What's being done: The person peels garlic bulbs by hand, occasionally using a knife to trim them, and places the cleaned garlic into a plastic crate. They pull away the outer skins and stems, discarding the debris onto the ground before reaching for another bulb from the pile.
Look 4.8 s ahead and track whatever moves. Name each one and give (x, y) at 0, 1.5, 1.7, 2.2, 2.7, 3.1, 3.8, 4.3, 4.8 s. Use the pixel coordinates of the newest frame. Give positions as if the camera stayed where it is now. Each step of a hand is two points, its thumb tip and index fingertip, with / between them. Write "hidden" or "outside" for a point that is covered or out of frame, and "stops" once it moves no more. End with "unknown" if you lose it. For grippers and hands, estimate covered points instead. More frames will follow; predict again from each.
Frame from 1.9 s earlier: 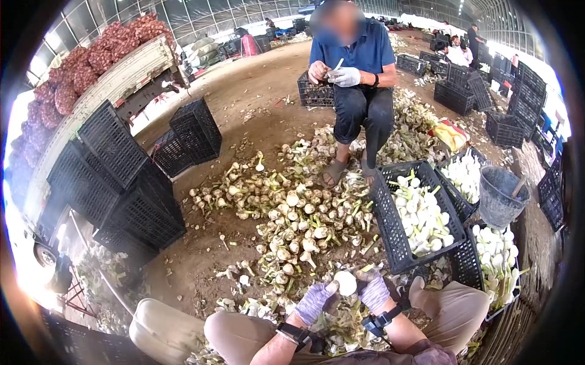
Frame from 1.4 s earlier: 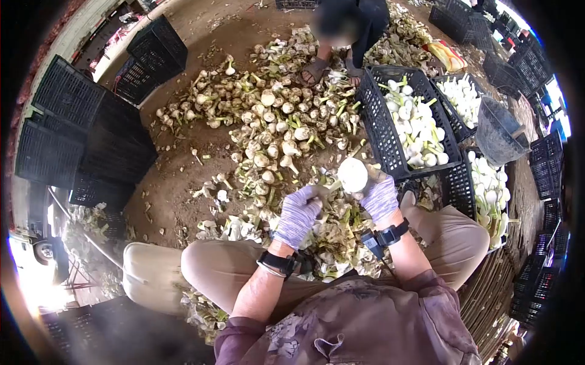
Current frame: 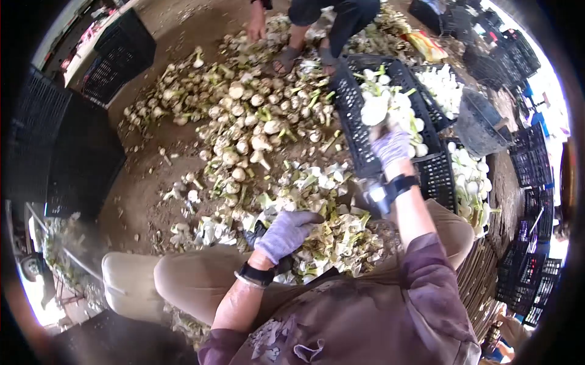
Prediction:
garlic bulb: hidden (280, 188) (278, 191) (274, 192) (271, 192) (274, 191) (274, 188) (294, 185) (294, 180)
left hand: (316, 228)/(320, 220) (288, 201)/(272, 180) (291, 204)/(270, 183) (287, 206)/(264, 184) (258, 198)/(263, 180) (278, 199)/(266, 178) (267, 190)/(272, 179) (297, 214)/(295, 204) (292, 198)/(294, 193)
right hand: (390, 115)/(386, 113) (291, 175)/(289, 168) (294, 179)/(290, 164) (285, 179)/(285, 161) (293, 190)/(288, 164) (293, 195)/(288, 180) (302, 177)/(298, 161) (310, 163)/(308, 161) (316, 164)/(312, 160)

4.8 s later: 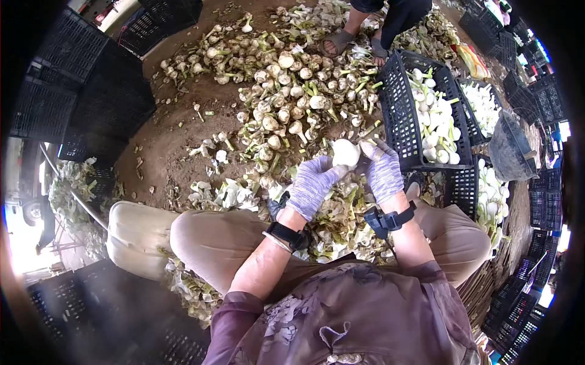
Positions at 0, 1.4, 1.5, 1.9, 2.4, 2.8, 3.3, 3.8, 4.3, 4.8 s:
garlic bulb: (345, 153) (422, 113) (430, 109) hidden hidden hidden hidden hidden hidden hidden
garlic bulb with stem: hidden hidden hidden (309, 116) (312, 149) (307, 162) (318, 162) (327, 163) (323, 159) (319, 160)
left hand: (341, 170)/(342, 166) (344, 196)/(342, 191) (346, 197)/(342, 191) (317, 178)/(317, 163) (302, 157)/(294, 141) (308, 153)/(283, 133) (326, 168)/(298, 135) (330, 174)/(306, 137) (318, 161)/(309, 143) (294, 149)/(313, 147)
right hand: (368, 143)/(364, 139) (430, 120)/(423, 111) (441, 119)/(431, 108) (294, 108)/(294, 96) (302, 132)/(300, 126) (317, 143)/(317, 138) (353, 139)/(353, 137) (338, 150)/(337, 141) (337, 157)/(334, 154) (346, 149)/(344, 139)

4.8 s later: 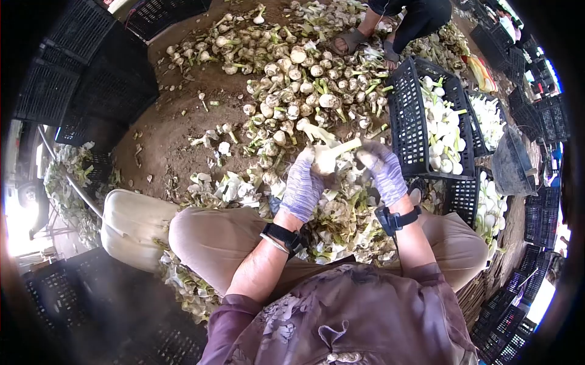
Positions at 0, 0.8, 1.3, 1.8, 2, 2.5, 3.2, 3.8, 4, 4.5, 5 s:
garlic bulb with stem: (325, 160) (377, 142) (462, 119) stops
garlic bulb with stem: hidden hidden (344, 101) (319, 127) (311, 142) (341, 165) (333, 171) (345, 171) (355, 160) (400, 135) (452, 113)
left hand: (309, 149)/(326, 148) (289, 157)/(290, 143) (342, 187)/(342, 176) (326, 142)/(304, 130) (323, 146)/(305, 132) (345, 180)/(338, 152) (326, 154)/(336, 156) (319, 153)/(318, 144) (311, 152)/(306, 140) (345, 168)/(338, 152) (344, 190)/(345, 185)
right hand: (360, 153)/(358, 142) (400, 135)/(391, 141) (345, 99)/(345, 86) (318, 136)/(324, 119) (336, 141)/(336, 133) (353, 148)/(350, 148) (347, 165)/(346, 148) (364, 147)/(356, 146) (372, 148)/(369, 153) (414, 131)/(406, 136) (461, 118)/(451, 116)

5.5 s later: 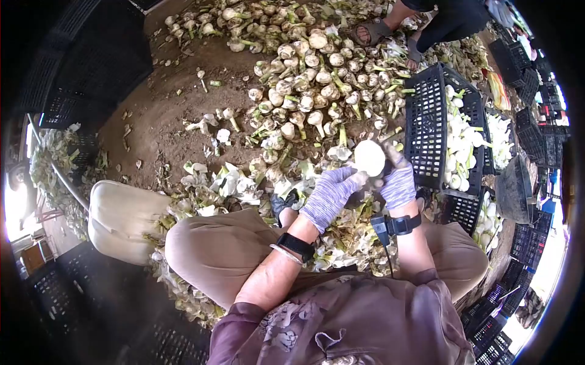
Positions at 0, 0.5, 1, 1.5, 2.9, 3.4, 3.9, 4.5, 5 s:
garlic bulb with stem: hidden hidden (294, 170) (338, 166) (368, 200) (374, 192) (400, 182) (397, 182) (415, 202)
broad-bladed knife: hidden hidden hidden hidden hidden hidden hidden (501, 237) (482, 244)
left hand: (364, 176)/(364, 177) (356, 196)/(365, 183) (347, 187)/(351, 173) (351, 172)/(335, 149) (367, 190)/(372, 189) (361, 174)/(362, 166) (375, 219)/(374, 188) (391, 172)/(399, 178) (420, 220)/(411, 202)
right hand: (396, 141)/(383, 146) (354, 126)/(349, 117) (295, 175)/(294, 157) (359, 183)/(364, 153) (381, 190)/(378, 180) (396, 185)/(389, 177) (422, 181)/(411, 177) (494, 234)/(492, 231) (472, 257)/(470, 257)

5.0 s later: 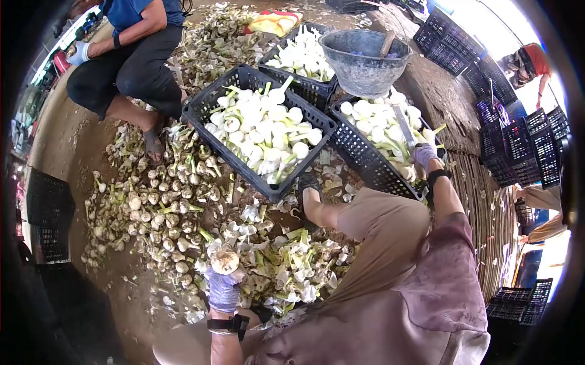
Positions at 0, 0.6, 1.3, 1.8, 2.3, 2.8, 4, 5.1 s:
garlic bulb with stem: (225, 261) (216, 282) (222, 283) (205, 317) (226, 302) hidden (188, 310) (176, 313)
broad-bladed knife: (406, 130) (227, 261) (216, 323) (198, 243) (209, 299) (268, 160) hidden hidden
left hand: (240, 269)/(231, 259) (238, 294)/(223, 270) (206, 310)/(222, 294) (225, 330)/(202, 305) (249, 323)/(244, 315) (234, 330)/(229, 320) (181, 324)/(173, 301) (174, 328)/(166, 302)
right hand: (414, 150)/(413, 151) (262, 270)/(264, 255) (240, 309)/(223, 302) (225, 262)/(227, 241) (235, 304)/(233, 286) (293, 198)/(300, 187) (202, 300)/(198, 295) (187, 302)/(180, 295)

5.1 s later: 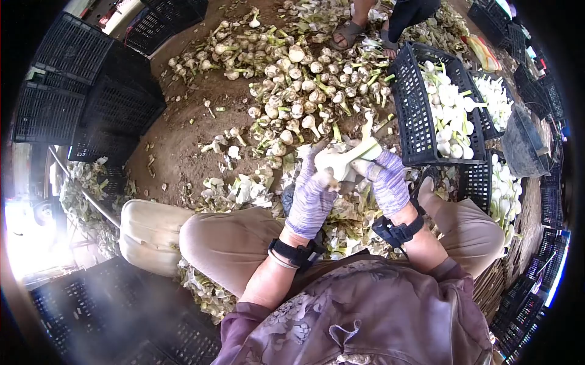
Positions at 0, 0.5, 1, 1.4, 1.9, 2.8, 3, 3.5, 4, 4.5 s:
garlic bulb with stem: (333, 164) (334, 171) (347, 172) (362, 156) (435, 112) hidden hidden hidden hidden hidden
small garlic bulb: hidden hidden hidden hidden hidden (316, 132) (317, 149) (324, 164) (333, 162) (335, 164)
left hand: (335, 176)/(327, 145) (315, 155)/(341, 162) (322, 158)/(321, 149) (308, 166)/(303, 149) (361, 215)/(355, 205) (315, 157)/(304, 139) (323, 156)/(312, 137) (334, 173)/(321, 143) (344, 173)/(323, 139) (342, 174)/(326, 141)
right hand: (355, 165)/(353, 153) (352, 164)/(349, 153) (365, 149)/(355, 147) (379, 145)/(377, 146) (449, 118)/(443, 119) (332, 131)/(324, 125) (337, 138)/(328, 131) (357, 151)/(356, 141) (345, 148)/(342, 143) (346, 153)/(344, 135)

